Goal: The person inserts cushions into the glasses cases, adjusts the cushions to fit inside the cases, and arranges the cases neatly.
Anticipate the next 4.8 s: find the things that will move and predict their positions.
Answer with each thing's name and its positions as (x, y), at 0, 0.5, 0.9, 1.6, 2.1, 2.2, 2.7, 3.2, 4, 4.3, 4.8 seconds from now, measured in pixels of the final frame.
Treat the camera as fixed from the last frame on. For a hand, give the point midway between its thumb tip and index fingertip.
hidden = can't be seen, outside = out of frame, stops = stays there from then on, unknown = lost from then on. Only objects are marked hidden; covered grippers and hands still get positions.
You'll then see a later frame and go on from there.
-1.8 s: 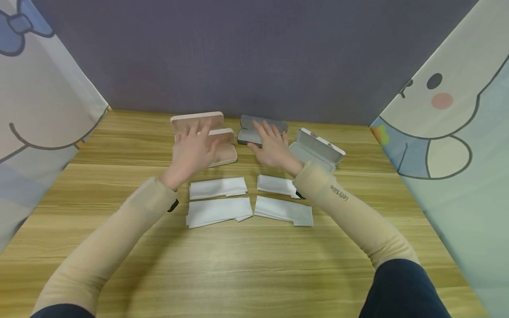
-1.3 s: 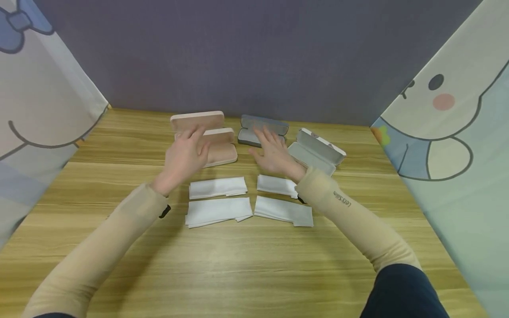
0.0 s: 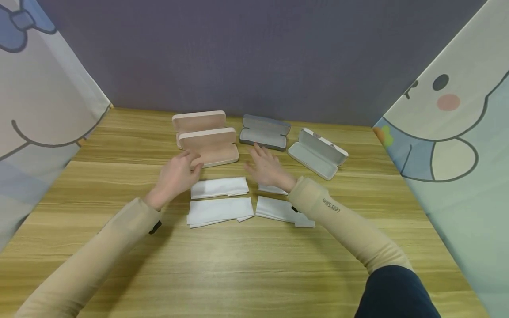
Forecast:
folded white cloth cushion: (220, 187) (220, 187) (220, 187) (220, 187) (219, 187) (219, 187) (220, 188) (220, 187) (219, 177) (219, 170) (217, 163)
left hand: (195, 161) (194, 170) (195, 175) (192, 186) (193, 186) (192, 186) (191, 187) (192, 188) (188, 176) (185, 170) (182, 162)
right hand: (243, 156) (239, 163) (237, 171) (236, 178) (238, 182) (238, 182) (239, 182) (239, 179) (239, 169) (238, 162) (237, 155)

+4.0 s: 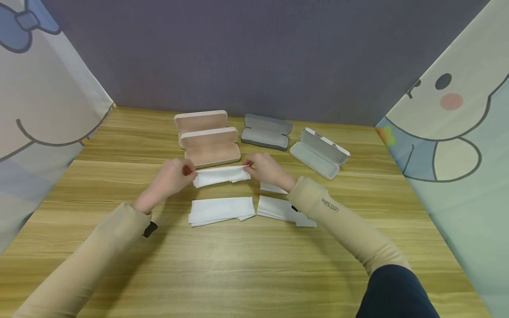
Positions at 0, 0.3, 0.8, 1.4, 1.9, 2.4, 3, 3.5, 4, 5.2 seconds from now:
folded white cloth cushion: (221, 176) (221, 169) (219, 162) (213, 156) stops
left hand: (190, 175) (187, 169) (184, 161) (181, 154) (181, 154) (183, 155) (183, 157) (183, 157) (180, 157) (180, 140)
right hand: (241, 168) (240, 162) (238, 154) (232, 146) (231, 146) (230, 147) (229, 148) (232, 147) (234, 145) (234, 133)

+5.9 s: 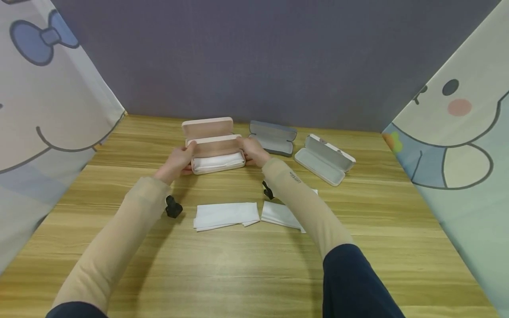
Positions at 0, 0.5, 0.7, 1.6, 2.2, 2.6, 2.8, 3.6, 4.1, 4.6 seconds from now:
left hand: (185, 144) (187, 147) (188, 147) (189, 149) (188, 150) (189, 152) stops
right hand: (238, 138) (237, 142) (238, 143) (238, 143) (237, 144) (238, 146) (238, 146) (236, 148) stops

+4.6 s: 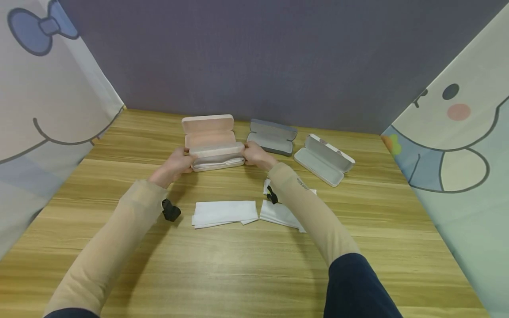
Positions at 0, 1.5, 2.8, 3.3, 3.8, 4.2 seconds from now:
cream glasses case with pink lining: (217, 156) (217, 157) (196, 162) stops
left hand: (189, 152) (188, 160) (165, 166) (162, 167) (165, 149) (199, 129)
right hand: (237, 149) (239, 152) (218, 156) (215, 156) (223, 150) (248, 139)

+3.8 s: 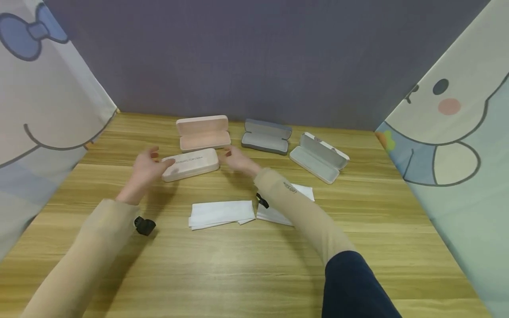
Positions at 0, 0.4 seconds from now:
left hand: (159, 152) (193, 130)
right hand: (218, 151) (243, 139)

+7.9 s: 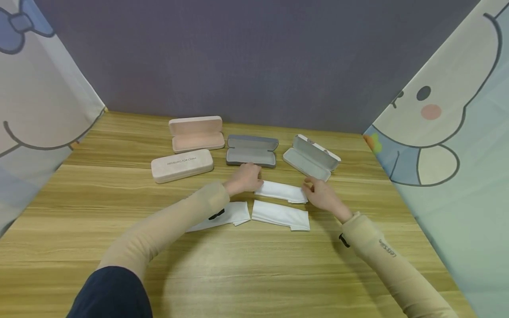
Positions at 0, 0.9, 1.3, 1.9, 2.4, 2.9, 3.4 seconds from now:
folded white cloth cushion: (281, 192) (281, 191) (281, 192) (281, 188) (276, 179) (268, 168) (262, 162)
left hand: (259, 183) (257, 185) (257, 186) (257, 181) (252, 172) (244, 161) (238, 155)
right hand: (305, 185) (304, 194) (304, 195) (306, 188) (302, 180) (293, 168) (286, 161)

